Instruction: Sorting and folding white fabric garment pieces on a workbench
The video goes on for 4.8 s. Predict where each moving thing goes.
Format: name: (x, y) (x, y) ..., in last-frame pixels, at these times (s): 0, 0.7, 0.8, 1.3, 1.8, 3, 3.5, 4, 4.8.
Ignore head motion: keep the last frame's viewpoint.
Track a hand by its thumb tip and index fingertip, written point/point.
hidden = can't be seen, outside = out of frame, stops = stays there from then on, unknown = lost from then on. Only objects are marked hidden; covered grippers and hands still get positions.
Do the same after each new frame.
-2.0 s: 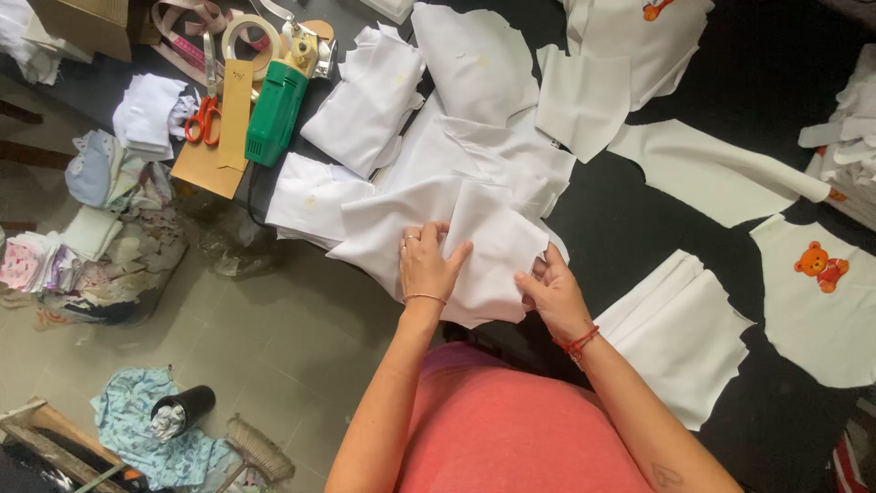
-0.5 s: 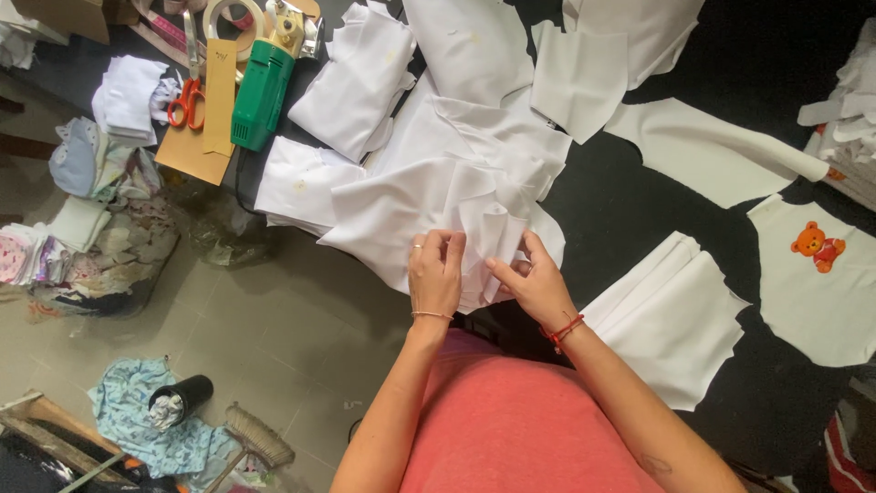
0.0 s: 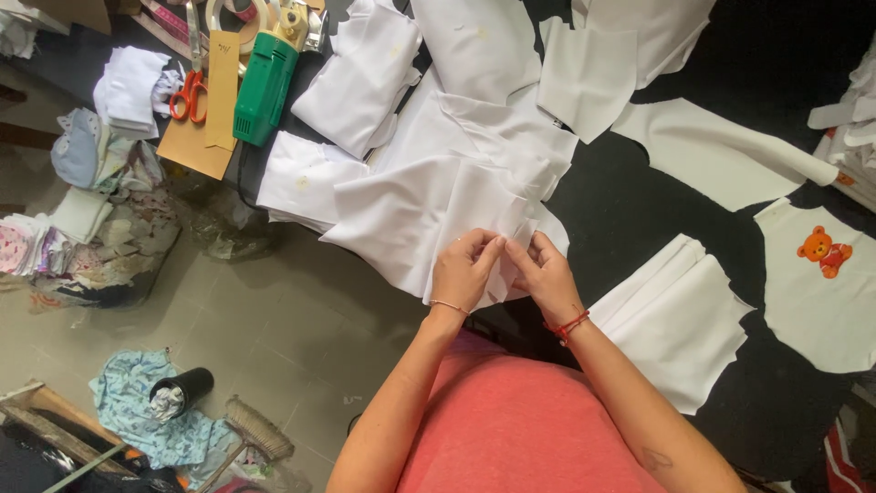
folded white fabric set: (486, 230) (465, 243) (464, 244) (461, 242) (490, 237) (699, 363) (693, 324) stops
large white rounded fabric panel: (390, 219) hidden hidden hidden hidden (443, 230) (461, 234) (574, 120) (601, 245)
left hand: (504, 239)/(503, 245) (356, 197)/(352, 195) (370, 205)/(356, 206) (353, 206)/(358, 212) (458, 246)/(450, 224) (359, 247)/(327, 222) (393, 244)/(392, 235) (517, 114)/(514, 72) (474, 212)/(468, 197)
right hand: (506, 243)/(506, 241) (514, 255)/(517, 245) (514, 256)/(517, 244) (511, 260)/(515, 248) (521, 266)/(522, 262) (729, 364)/(738, 345) (603, 258)/(607, 232) (716, 165)/(712, 156) (749, 184)/(779, 191)

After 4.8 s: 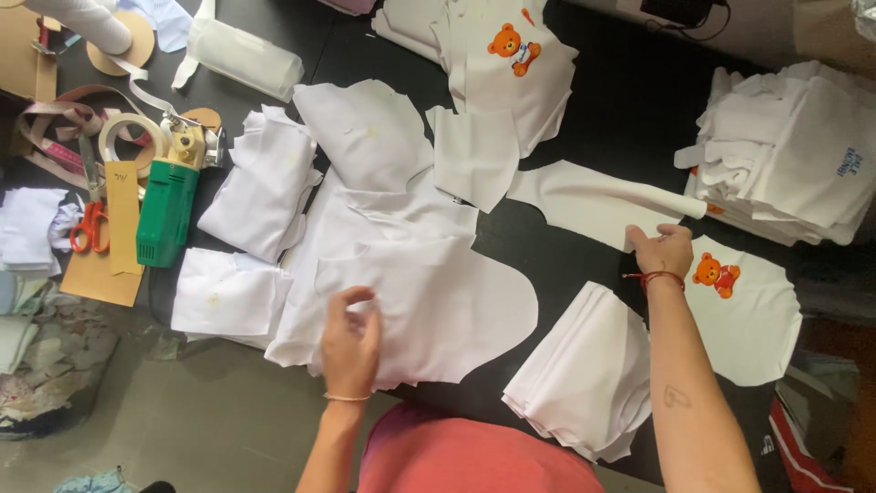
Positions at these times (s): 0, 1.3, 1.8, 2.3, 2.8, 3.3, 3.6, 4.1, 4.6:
plain white bodysuit panel: (602, 203) (420, 313) (422, 316) (422, 316) (422, 316) hidden hidden hidden hidden
white panel with red-shirted bear: (739, 304) (739, 304) (739, 304) (718, 297) (533, 389) (409, 308) (393, 303) stops
small white sleeve piece: (474, 156) (474, 156) (474, 156) (474, 156) (474, 156) (474, 156) (474, 156) (453, 159) (409, 331)
left hand: (375, 309)/(368, 295) (356, 342)/(346, 329) (337, 357)/(312, 340) (479, 326)/(480, 311) (557, 386)/(563, 359) (348, 284)/(341, 271) (275, 290)/(264, 276) (325, 366)/(303, 364) (326, 369)/(319, 376)
right hand: (631, 230)/(658, 231) (484, 353)/(490, 349) (529, 341)/(529, 333) (712, 325)/(709, 321) (548, 414)/(548, 314) (473, 290)/(474, 262) (494, 194)/(521, 183) (447, 174)/(452, 154) (461, 363)/(477, 328)

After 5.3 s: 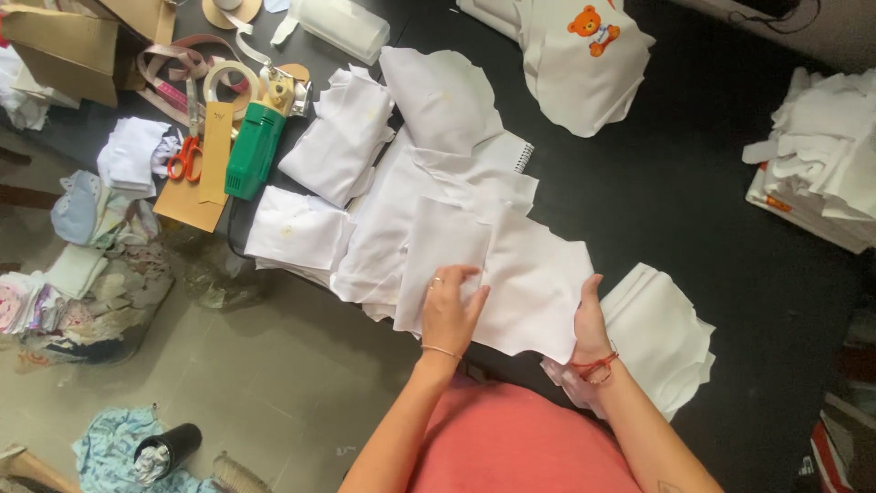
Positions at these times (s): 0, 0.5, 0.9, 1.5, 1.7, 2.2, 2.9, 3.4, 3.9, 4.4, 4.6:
fanned stack of folded white fabric: (643, 340) (643, 340) (649, 356) (645, 354) (660, 356) (846, 312) (831, 306) stops
white panel with red-shirted bear: (527, 288) (600, 299) (678, 363) hidden hidden hidden hidden hidden hidden hidden hidden
folded white fabric set: (441, 253) (441, 253) (441, 253) (441, 253) (441, 253) (441, 253) (441, 253) (460, 271) (747, 321) outside outside
left hand: (485, 290)/(474, 273) (595, 312)/(579, 285) (628, 359)/(634, 312) (685, 353)/(631, 315) (723, 370)/(667, 315) (858, 307)/(800, 278) (558, 308)/(570, 297) (447, 291)/(419, 283) (779, 341)/(772, 293) (677, 361)/(698, 340) (650, 352)/(666, 334)
right hand: (593, 277)/(535, 274) (594, 298)/(599, 274) (686, 385)/(712, 377) (680, 362)/(702, 348) (697, 360)/(716, 342) outside (771, 258)/(788, 240) (500, 310)/(495, 289) (758, 339)/(757, 313) outside (849, 286)/outside

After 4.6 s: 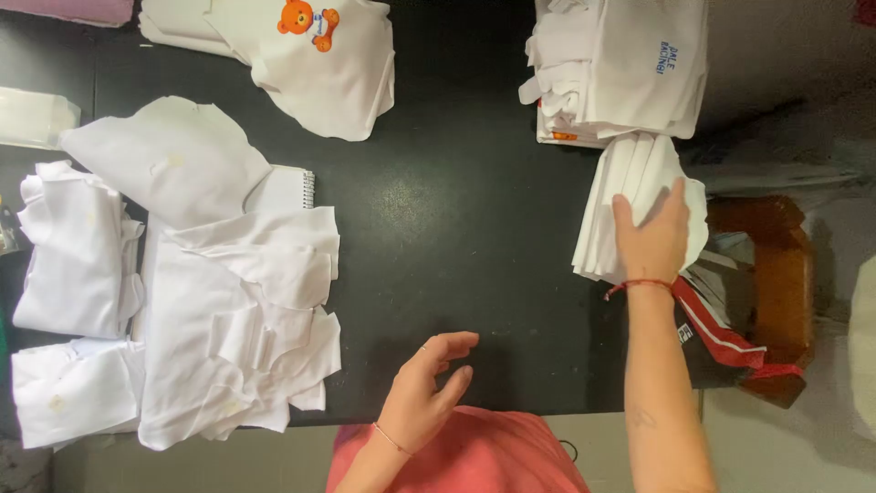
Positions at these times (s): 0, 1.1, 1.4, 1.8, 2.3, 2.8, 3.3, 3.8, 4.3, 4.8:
fanned stack of folded white fabric: (637, 208) (625, 214) (602, 219) (619, 222) stops
folded white fabric set: (668, 205) (640, 216) hidden hidden hidden hidden (653, 222) stops
bundle of white bodysuit panels: (167, 162) (167, 162) (167, 162) (167, 162) (167, 162) (169, 162) (333, 230) (394, 333) (417, 327) (429, 315)
left hand: (465, 372)/(477, 343) (420, 380)/(433, 355) (282, 360)/(271, 347) (302, 375)/(238, 339) (303, 367)/(240, 323) (157, 183)/(141, 200) (267, 255)/(247, 221) (336, 325)/(367, 286) (283, 305)/(337, 286) (308, 353)/(299, 328)
right hand: (629, 203)/(680, 183) (586, 226)/(640, 185) (555, 244)/(606, 205) (371, 306)/(365, 279) (359, 325)/(360, 268) (369, 309)/(365, 277) (399, 278)/(415, 203) (400, 356)/(420, 344) (498, 327)/(509, 326) (397, 327)/(412, 312)

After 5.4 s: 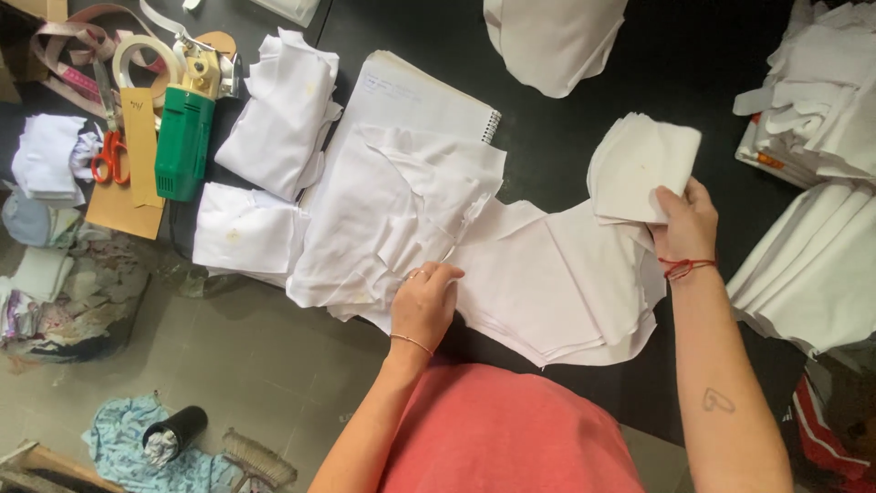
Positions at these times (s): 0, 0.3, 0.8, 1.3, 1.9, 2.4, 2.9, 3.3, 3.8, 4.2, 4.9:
bundle of white bodysuit panels: (554, 283) (554, 283) (565, 293) (563, 284) (553, 292) (543, 297) (543, 297) (587, 315) (444, 140) (409, 131) (409, 131)
small folded stack of white sleeves: (643, 168) (635, 182) (649, 168) (674, 164) (662, 178) stops
white panel with blue-shirted bear: (554, 37) (554, 37) (554, 37) (554, 37) (554, 37) (554, 37) (554, 37) (554, 37) (554, 37) outside (601, 243)
left hand: (448, 285)/(459, 279) (539, 266)/(545, 253) (576, 237)/(573, 206) (617, 290)/(621, 284) (600, 351)/(617, 331) (478, 277)/(468, 241) (502, 281)/(470, 243) (574, 360)/(579, 342) (383, 170)/(373, 132) (352, 192)/(332, 160) (559, 228)/(552, 183)
right hand: (657, 187)/(677, 172) (646, 209)/(663, 192) (687, 187)/(687, 180) (708, 182)/(710, 173) (632, 364)/(633, 358) (659, 339)/(684, 343) (566, 333)/(562, 314) (597, 323)/(618, 301) (575, 175)/(582, 158) (568, 70)/(573, 62) (680, 331)/(680, 320)

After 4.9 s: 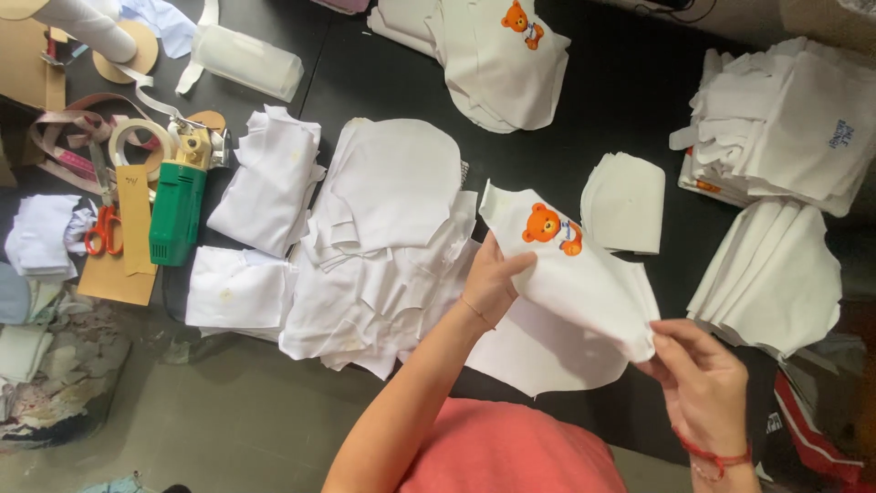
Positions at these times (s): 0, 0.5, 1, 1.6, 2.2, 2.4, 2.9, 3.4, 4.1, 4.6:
white panel with blue-shirted bear: (572, 263) (524, 325) (518, 322) (514, 313) stops
plain white bodysuit panel: (397, 182) (397, 182) (397, 182) (398, 175) (521, 302) (536, 320) (526, 316) (522, 308) stops
left hand: (536, 254)/(526, 216) (469, 297)/(467, 261) (459, 285)/(455, 246) (404, 216)/(406, 216) (511, 347)/(507, 371) (471, 291)/(497, 299) (460, 312)/(451, 300) (473, 322)/(486, 313) (539, 366)/(532, 357) (564, 364)/(554, 353)
right hand: (657, 338)/(656, 328) (579, 372)/(574, 367) (573, 382)/(566, 370) (579, 355)/(572, 349) (541, 317)/(549, 303) (547, 318)/(546, 299) (566, 355)/(584, 326) (611, 295)/(606, 277) (625, 245)/(631, 238) (631, 234)/(633, 236)

